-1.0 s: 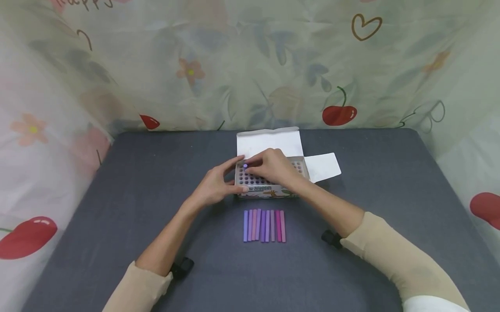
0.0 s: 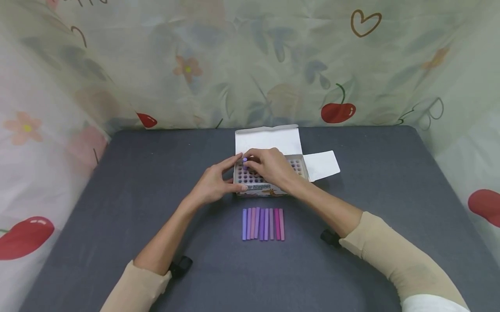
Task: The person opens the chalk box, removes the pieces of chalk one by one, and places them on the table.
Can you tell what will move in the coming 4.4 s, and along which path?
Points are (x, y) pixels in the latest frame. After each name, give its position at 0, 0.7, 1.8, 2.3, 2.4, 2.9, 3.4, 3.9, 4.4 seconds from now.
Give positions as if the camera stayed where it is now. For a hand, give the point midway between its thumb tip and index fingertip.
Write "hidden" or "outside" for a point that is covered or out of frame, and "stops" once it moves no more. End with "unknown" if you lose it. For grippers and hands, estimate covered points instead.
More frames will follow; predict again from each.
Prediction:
light purple chalk stick: (245, 162) (248, 159) (275, 169) (287, 180) (289, 184) (291, 199) (294, 215) (291, 222) (288, 224)
right hand: (244, 161) (246, 154) (271, 158) (282, 167) (283, 170) (287, 185) (290, 200) (287, 208) (284, 210)

